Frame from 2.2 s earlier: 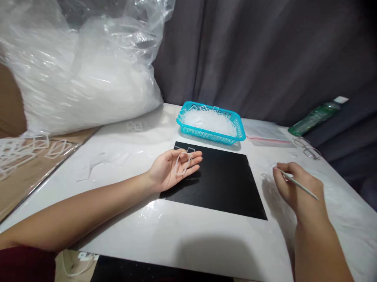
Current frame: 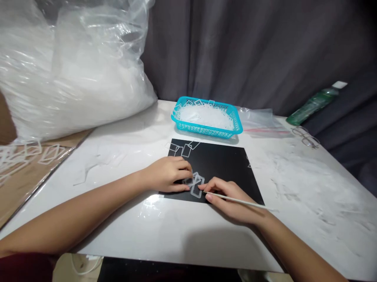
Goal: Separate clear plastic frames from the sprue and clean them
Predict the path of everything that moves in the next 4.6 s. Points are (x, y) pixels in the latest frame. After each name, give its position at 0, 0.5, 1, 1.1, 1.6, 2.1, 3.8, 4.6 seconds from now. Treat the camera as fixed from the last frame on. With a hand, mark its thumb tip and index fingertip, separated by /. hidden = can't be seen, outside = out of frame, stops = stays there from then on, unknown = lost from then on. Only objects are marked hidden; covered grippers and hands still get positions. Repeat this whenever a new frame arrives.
white-handled craft knife: (239, 201) (242, 207) (246, 198) (245, 199) (239, 200) (238, 207) (269, 192) (232, 211)
clear plastic frame piece: (196, 185) (206, 191) (203, 194) (202, 193) (198, 191) (197, 190) (194, 189) (194, 189)
left hand: (190, 188)/(192, 179) (187, 194)/(183, 181) (198, 208)/(197, 192) (196, 203)/(188, 192) (191, 205)/(194, 200) (185, 195)/(191, 198) (187, 200)/(189, 207) (189, 202)/(191, 203)
right hand: (209, 195)/(206, 194) (212, 192)/(208, 191) (211, 187)/(209, 186) (211, 189)/(209, 188) (208, 204)/(204, 204) (206, 210)/(201, 205) (269, 158)/(267, 150) (201, 209)/(198, 207)

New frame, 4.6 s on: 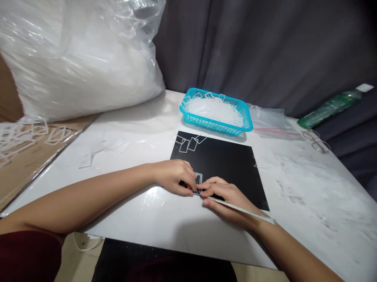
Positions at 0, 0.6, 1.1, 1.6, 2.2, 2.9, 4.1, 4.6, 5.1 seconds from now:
white-handled craft knife: (237, 208) (239, 202) (261, 185) (322, 175) (250, 187) (241, 206) (254, 190) (249, 210) (234, 212)
clear plastic frame piece: (198, 183) (199, 184) (201, 189) (200, 185) (195, 183) (195, 183) (214, 179) (210, 180) (210, 187)
left hand: (193, 195)/(194, 196) (193, 195)/(195, 193) (193, 193)/(192, 194) (196, 183)/(198, 182) (192, 134)/(192, 129) (207, 163)/(206, 162) (201, 192)/(208, 185) (198, 183)/(202, 185) (202, 192)/(190, 191)
right hand: (205, 203)/(202, 200) (207, 201)/(205, 199) (249, 184)/(239, 186) (276, 161)/(279, 165) (221, 177)/(218, 176) (213, 195)/(204, 188) (220, 180)/(212, 176) (223, 178)/(215, 179) (213, 186)/(221, 188)

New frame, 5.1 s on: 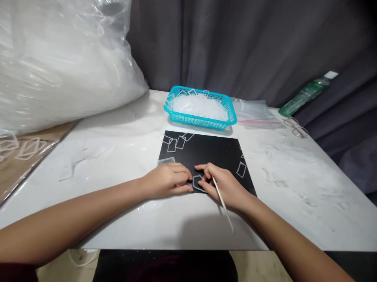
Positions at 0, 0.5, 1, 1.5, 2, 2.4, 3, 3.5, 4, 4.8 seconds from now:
white-handled craft knife: (223, 204) (244, 188) (248, 176) (233, 187) (240, 185) (240, 185) (242, 185) (243, 198) (234, 205) (255, 185)
clear plastic frame piece: (199, 183) (189, 188) (189, 187) (188, 185) (186, 189) (186, 189) (185, 189) (190, 173) (196, 179) (202, 186)
left hand: (192, 190)/(180, 190) (182, 183)/(195, 184) (192, 185)/(186, 184) (193, 167)/(184, 162) (195, 179)/(192, 162) (195, 182)/(192, 166) (197, 184)/(193, 166) (197, 181)/(188, 174) (192, 175)/(192, 179) (189, 151)/(188, 146)
right hand: (202, 182)/(209, 183) (214, 163)/(212, 165) (211, 165)/(212, 166) (200, 183)/(201, 184) (205, 177)/(205, 179) (204, 178)/(206, 180) (205, 178)/(207, 182) (205, 180)/(205, 183) (207, 178)/(201, 179) (216, 174)/(221, 177)

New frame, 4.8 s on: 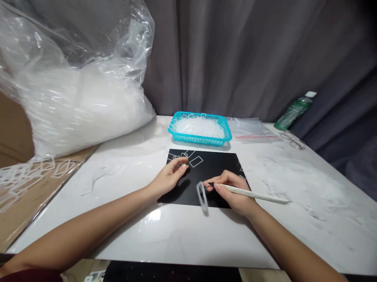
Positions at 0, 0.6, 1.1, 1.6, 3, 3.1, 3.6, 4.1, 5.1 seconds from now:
white-handled craft knife: (249, 193) (243, 190) (243, 190) (241, 191) (241, 194) (246, 201) (237, 224) (321, 170) (220, 181)
clear plastic frame piece: (202, 197) (200, 193) (196, 188) (194, 184) (197, 210) (199, 199) (196, 190) (179, 182) hidden
left hand: (189, 166)/(190, 161) (199, 182)/(197, 183) (195, 178)/(191, 182) (195, 181)/(188, 176) (200, 198)/(198, 202) (199, 194)/(195, 189) (197, 192)/(195, 199) (182, 173)/(179, 182) (186, 205)/(194, 202)
right hand: (214, 185)/(218, 188) (210, 178)/(214, 182) (208, 185)/(215, 191) (207, 187)/(213, 191) (206, 194)/(211, 198) (207, 192)/(211, 196) (206, 199)/(202, 200) (295, 166)/(296, 169) (198, 194)/(197, 197)

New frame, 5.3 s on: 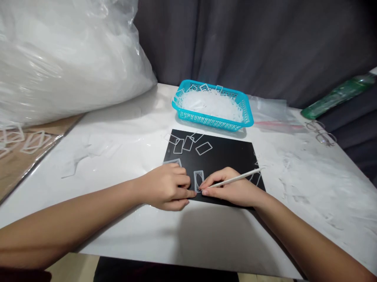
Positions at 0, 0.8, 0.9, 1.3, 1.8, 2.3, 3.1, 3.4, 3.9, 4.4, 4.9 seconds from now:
white-handled craft knife: (231, 179) (239, 239) (237, 239) (261, 203) (241, 227) (347, 181) (307, 171) (295, 181) (285, 182) (234, 228) (236, 227)
clear plastic frame piece: (199, 181) (200, 182) (200, 180) (199, 170) (194, 176) (189, 168) (189, 177) (191, 178) (192, 180) (198, 193) (199, 206)
left hand: (188, 201)/(198, 197) (188, 200)/(198, 198) (187, 199)/(198, 196) (200, 189)/(198, 188) (192, 179)/(186, 187) (182, 173)/(181, 184) (166, 143)/(191, 153) (163, 139)/(195, 152) (167, 142)/(198, 154) (199, 172)/(204, 162) (184, 151)/(199, 158)
right hand: (203, 192)/(201, 193) (206, 198)/(200, 202) (210, 194)/(202, 194) (214, 179)/(214, 182) (208, 188)/(202, 188) (307, 154)/(307, 155) (265, 148)/(271, 154) (250, 156)/(251, 158) (240, 160)/(240, 159) (207, 191)/(223, 202) (202, 206)/(215, 212)

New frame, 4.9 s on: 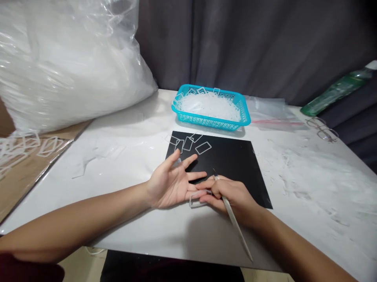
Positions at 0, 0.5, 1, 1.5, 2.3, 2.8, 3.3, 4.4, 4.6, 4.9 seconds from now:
white-handled craft knife: (234, 219) (247, 217) (245, 214) (275, 226) (268, 225) (255, 229) (260, 222) (270, 201) (266, 201) (268, 200)
clear plastic frame piece: (199, 201) (210, 188) (211, 185) (209, 177) (208, 186) (204, 188) (201, 183) (203, 180) stops
left hand: (182, 149)/(198, 157) (207, 189)/(205, 170) (206, 188)/(209, 183) (205, 196)/(210, 174) (205, 192)/(213, 174) (205, 193)/(212, 169) (204, 192)/(210, 168) (206, 195)/(209, 166) (208, 197)/(212, 166) (208, 196)/(214, 168)
right hand: (202, 201)/(214, 206) (215, 182)/(236, 194) (219, 177)/(234, 187) (258, 203)/(253, 170) (224, 195)/(224, 180) (211, 197)/(214, 195) (212, 189)/(216, 195) (215, 180)/(223, 186) (212, 184)/(222, 191) (214, 183)/(223, 190)

